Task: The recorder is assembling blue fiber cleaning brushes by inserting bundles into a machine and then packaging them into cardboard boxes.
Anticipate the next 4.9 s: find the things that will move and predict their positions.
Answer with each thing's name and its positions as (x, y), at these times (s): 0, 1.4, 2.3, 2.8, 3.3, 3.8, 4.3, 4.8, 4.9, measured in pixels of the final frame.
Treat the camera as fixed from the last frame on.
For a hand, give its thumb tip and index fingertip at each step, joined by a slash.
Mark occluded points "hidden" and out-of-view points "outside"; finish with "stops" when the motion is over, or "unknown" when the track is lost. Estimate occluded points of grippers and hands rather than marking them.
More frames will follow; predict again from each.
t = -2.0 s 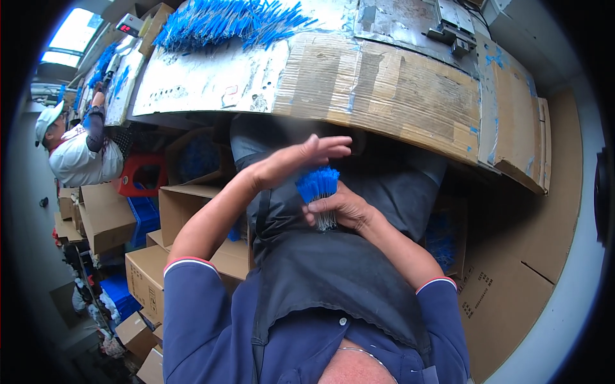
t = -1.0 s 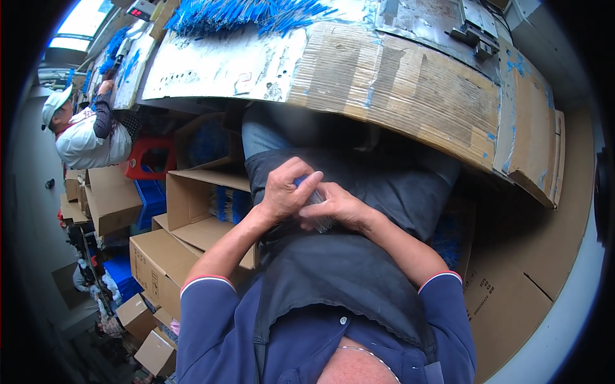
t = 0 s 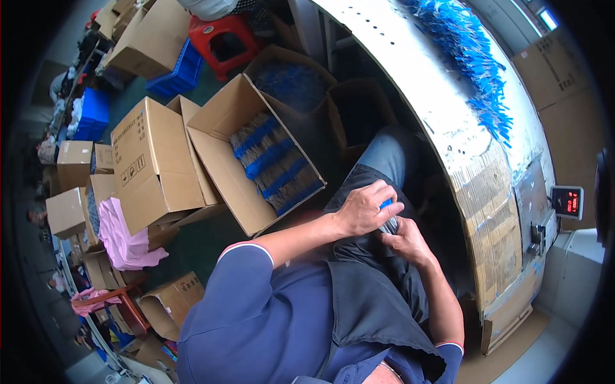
bundle of blue brushes with wire stems: (387, 214) (268, 189) stops
left hand: (395, 204)/(390, 197) (277, 186)/(274, 195) (273, 189)/(264, 198) (275, 188)/(262, 198) (280, 194)/(260, 193) (279, 199)/(263, 194) (278, 200)/(279, 193) (281, 201)/(283, 192) (282, 211)/(285, 205)
right hand: (386, 235)/(386, 233) (392, 82)/(385, 59) (402, 74)/(387, 50) stops

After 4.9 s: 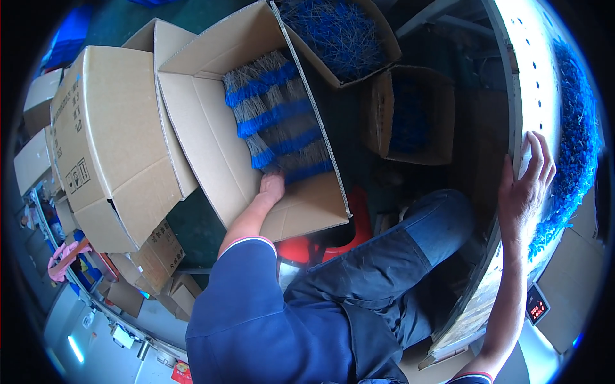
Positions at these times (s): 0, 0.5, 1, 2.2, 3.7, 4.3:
loose handful of blue brushes: hidden hidden hidden (542, 223) (536, 212) (536, 213)
left hand: (277, 182)/(281, 173) (270, 170)/(273, 163) (321, 167)/(321, 163) (531, 224)/(553, 212) (528, 216)/(531, 206) (527, 216)/(531, 207)
right hand: (515, 156)/(531, 131) (516, 159)/(532, 134) (518, 152)/(523, 141) (517, 276)/(519, 270) (516, 267)/(520, 259) (518, 266)/(521, 258)

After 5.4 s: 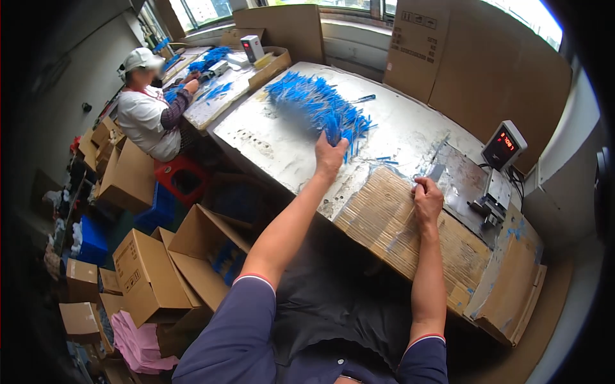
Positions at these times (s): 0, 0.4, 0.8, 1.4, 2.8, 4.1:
loose handful of blue brushes: (332, 134) (324, 134) (382, 148) (408, 164) (418, 165) (423, 168)
left hand: (346, 140)/(340, 132) (339, 143)/(337, 140) (394, 159)/(394, 156) (417, 172)/(416, 172) (427, 180)/(427, 179) (429, 184)/(430, 181)
right hand: (421, 185)/(417, 179) (418, 185)/(413, 180) (428, 178)/(426, 175) (445, 177)/(442, 177) (428, 163)/(428, 160) (445, 146)/(443, 148)

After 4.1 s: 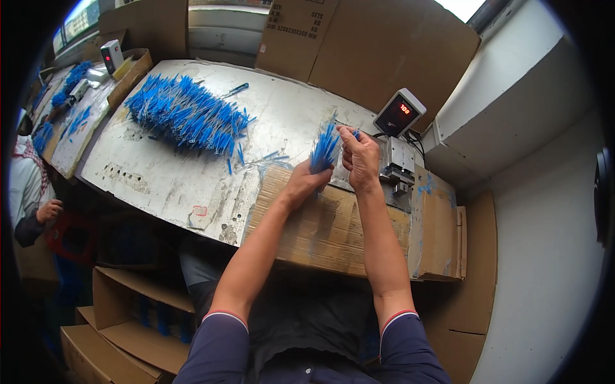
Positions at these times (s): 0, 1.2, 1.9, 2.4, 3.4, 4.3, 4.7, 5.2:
loose handful of blue brushes: (322, 156) (300, 150) (290, 150) (308, 157) (307, 153) (304, 159) stops
small aligned bunch of blue brushes: (354, 137) (368, 161) (365, 182) (335, 165) (357, 145) (354, 161) (360, 157) (344, 155)
left hand: (333, 172)/(332, 168) (317, 157)/(319, 153) (309, 152)/(310, 155) (323, 162)/(324, 164) (317, 154)/(312, 157) (319, 169)/(320, 167) (322, 170)/(324, 170) (320, 170)/(323, 177)
right hand: (345, 129)/(343, 131) (380, 152)/(375, 155) (362, 165)/(356, 165) (336, 162)/(332, 160) (342, 138)/(341, 145) (340, 154)/(340, 154) (353, 146)/(349, 148) (334, 150)/(331, 149)

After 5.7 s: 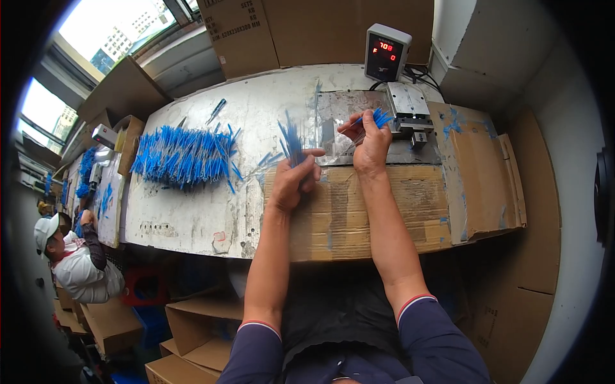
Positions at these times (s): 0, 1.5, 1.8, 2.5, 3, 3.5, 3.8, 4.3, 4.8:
loose handful of blue brushes: (294, 153) (280, 149) (290, 151) (272, 151) (261, 156) (270, 151) (284, 149) (297, 147) (292, 149)
small aligned bunch of blue brushes: (375, 122) (384, 124) (340, 136) (372, 127) (339, 138) (304, 160) (333, 139) stops
left hand: (312, 157)/(321, 156) (301, 151)/(305, 149) (309, 155)/(311, 157) (289, 147)/(294, 146) (277, 146)/(275, 140) (290, 148)/(288, 144) (295, 153)/(301, 151) (306, 153)/(312, 156) (302, 152)/(309, 151)
right hand: (368, 109)/(362, 112) (377, 111)/(375, 117) (322, 138)/(324, 141) (356, 117)/(357, 121) (319, 138)/(321, 140) (306, 164)/(296, 150) (313, 143)/(315, 141) (312, 144)/(313, 143) (316, 140)/(316, 141)

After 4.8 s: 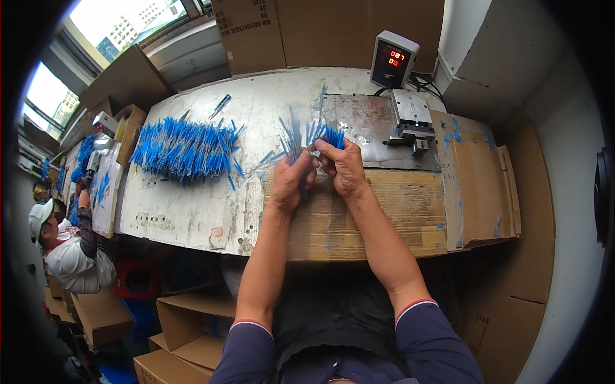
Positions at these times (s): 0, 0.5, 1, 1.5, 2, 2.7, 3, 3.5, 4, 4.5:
small aligned bunch of blue brushes: (332, 140) (338, 138) (350, 137) (368, 131) (375, 130) (346, 137) (335, 139) (340, 139) (356, 136) (367, 133)
left hand: (305, 152)/(312, 151) (307, 151)/(314, 153) (313, 153)/(315, 157) (319, 153)/(320, 159) (320, 154)/(322, 155) (311, 153)/(312, 149) (315, 155)/(316, 151) (305, 147)/(311, 155) (298, 148)/(305, 154) (303, 150)/(311, 158)
right hand: (319, 141)/(319, 142) (324, 136)/(325, 136) (335, 131)/(335, 134) (359, 120)/(355, 122) (369, 119)/(360, 121) (329, 134)/(329, 132) (318, 140)/(317, 139) (325, 135)/(327, 138) (347, 124)/(344, 129) (350, 125)/(352, 128)

